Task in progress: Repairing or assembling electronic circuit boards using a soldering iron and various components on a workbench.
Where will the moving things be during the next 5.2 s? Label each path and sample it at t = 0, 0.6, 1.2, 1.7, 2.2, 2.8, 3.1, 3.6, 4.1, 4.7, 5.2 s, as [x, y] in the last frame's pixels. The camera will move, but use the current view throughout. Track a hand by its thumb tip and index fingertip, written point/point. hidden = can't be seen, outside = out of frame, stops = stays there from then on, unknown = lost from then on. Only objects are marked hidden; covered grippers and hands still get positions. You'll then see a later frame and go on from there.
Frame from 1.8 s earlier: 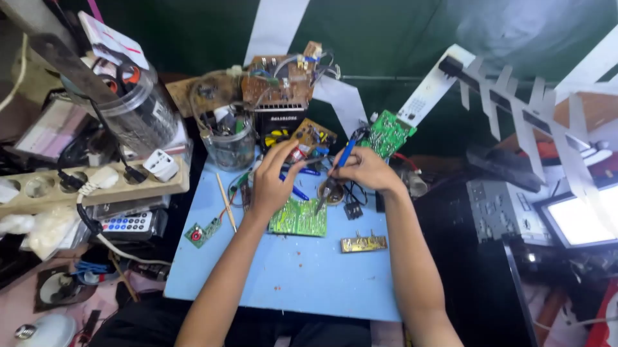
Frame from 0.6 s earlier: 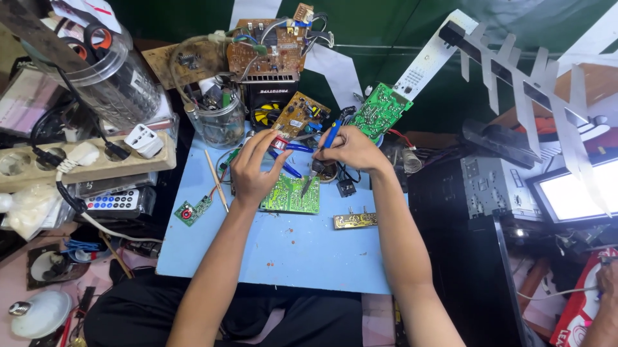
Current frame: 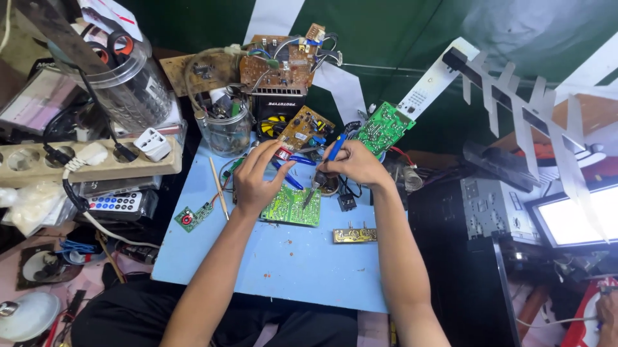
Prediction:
blue-handled soldering iron: [324, 168] [326, 166] [325, 165] [332, 163] [340, 165] stops
red solder wire spool: [283, 154] [284, 153] [282, 153] [283, 154] [296, 166] [291, 166] [286, 168] [286, 169] [282, 164] [279, 157] [282, 157]
left hand: [295, 161]/[281, 145] [295, 160]/[283, 144] [292, 158]/[280, 140] [294, 160]/[282, 143] [301, 177]/[296, 155] [295, 174]/[300, 159] [295, 175]/[297, 159] [295, 175]/[294, 160] [291, 167]/[289, 156] [286, 160]/[287, 149] [292, 167]/[285, 145]
right hand: [322, 170]/[324, 159] [318, 168]/[321, 157] [320, 169]/[321, 156] [328, 152]/[327, 152] [338, 157]/[337, 152] [341, 149]/[340, 148] stops

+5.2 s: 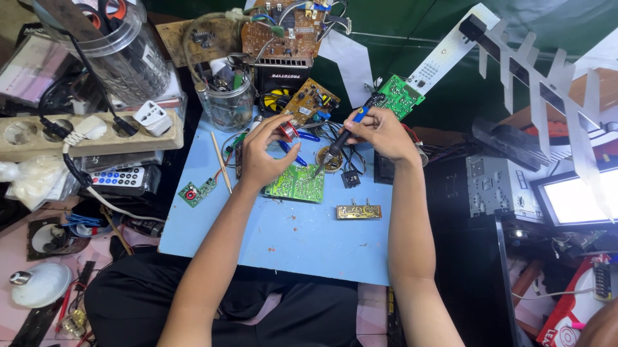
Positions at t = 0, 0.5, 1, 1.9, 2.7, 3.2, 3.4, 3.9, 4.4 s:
red solder wire spool: [288, 131] [284, 135] [285, 135] [284, 130] [286, 136] [284, 142] [280, 143] [272, 140] [265, 135]
left hand: [298, 142]/[291, 119] [295, 138]/[290, 122] [294, 136]/[294, 123] [281, 129]/[288, 119] [283, 130]/[291, 126] [279, 134]/[288, 132] [277, 135]/[286, 134] [268, 125]/[277, 127] [283, 128]/[281, 125]

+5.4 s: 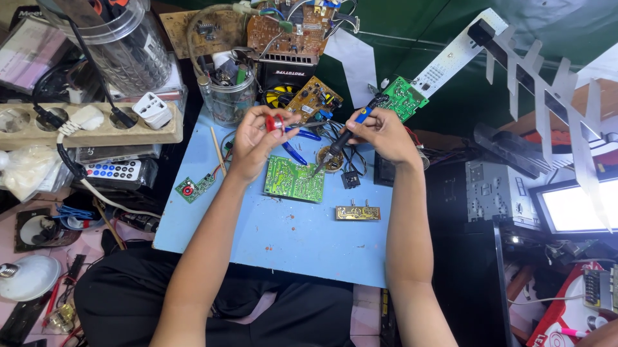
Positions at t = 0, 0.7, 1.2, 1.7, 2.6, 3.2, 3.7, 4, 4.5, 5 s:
red solder wire spool: [274, 122] [278, 138] [273, 134] [267, 134] [288, 133] [281, 130] [279, 133] [279, 132] [278, 137] [281, 130]
left hand: [284, 134]/[277, 115] [293, 144]/[279, 134] [287, 137]/[279, 122] [279, 129]/[282, 129] [291, 137]/[290, 120] [284, 137]/[287, 122] [287, 138]/[288, 131] [286, 134]/[290, 130] [279, 128]/[285, 129] [289, 135]/[284, 122]

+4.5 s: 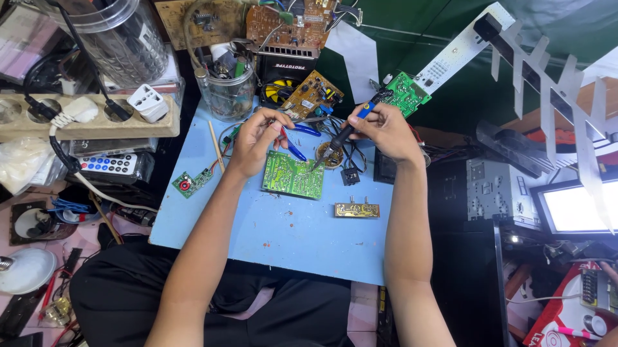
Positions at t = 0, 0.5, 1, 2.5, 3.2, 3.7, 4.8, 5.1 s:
blue-handled soldering iron: [348, 130] [347, 130] [348, 130] [347, 129] [346, 130] [350, 122] [354, 125] [365, 117]
red solder wire spool: [277, 132] [280, 125] [276, 126] [279, 132] [271, 140] [285, 130] [291, 117] [342, 98]
left hand: [278, 123]/[284, 124] [288, 130]/[283, 117] [284, 128]/[282, 126] [276, 121]/[279, 124] [273, 119]/[275, 126] [294, 139]/[294, 119] [296, 121]/[296, 106] [348, 102]/[355, 88]
right hand: [346, 119]/[347, 117] [346, 119]/[347, 117] [346, 119]/[348, 117] [345, 118]/[346, 116] [345, 119]/[346, 117] [353, 106]/[354, 107] [352, 113]/[354, 109] [351, 122]/[350, 104]

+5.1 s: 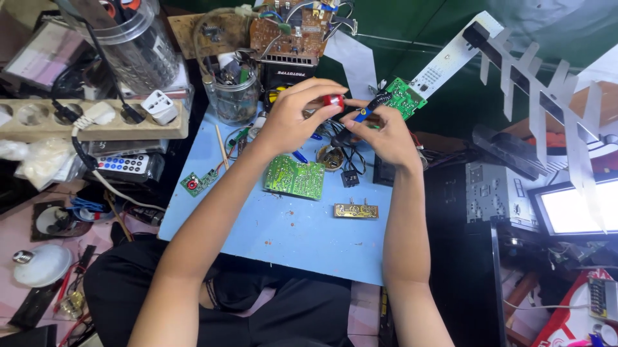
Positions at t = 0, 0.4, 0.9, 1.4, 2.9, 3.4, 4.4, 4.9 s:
blue-handled soldering iron: [357, 119] [363, 120] [364, 124] [359, 125] [333, 118] [331, 126] [338, 130] [332, 132]
red solder wire spool: [333, 100] [342, 105] [327, 88] [320, 89] [277, 133] [284, 139] [293, 151] [289, 143]
left hand: [338, 104]/[345, 91] [349, 108]/[356, 96] [331, 100]/[338, 94] [325, 100]/[328, 75] [285, 137]/[282, 121] [291, 145]/[288, 126] [300, 157]/[299, 142] [296, 149]/[296, 133]
right hand: [344, 124]/[344, 106] [348, 125]/[351, 121] [349, 130]/[353, 122] [359, 118]/[362, 113] [328, 121]/[337, 106] [326, 126]/[334, 118] [332, 130]/[341, 126] [327, 133]/[334, 131]

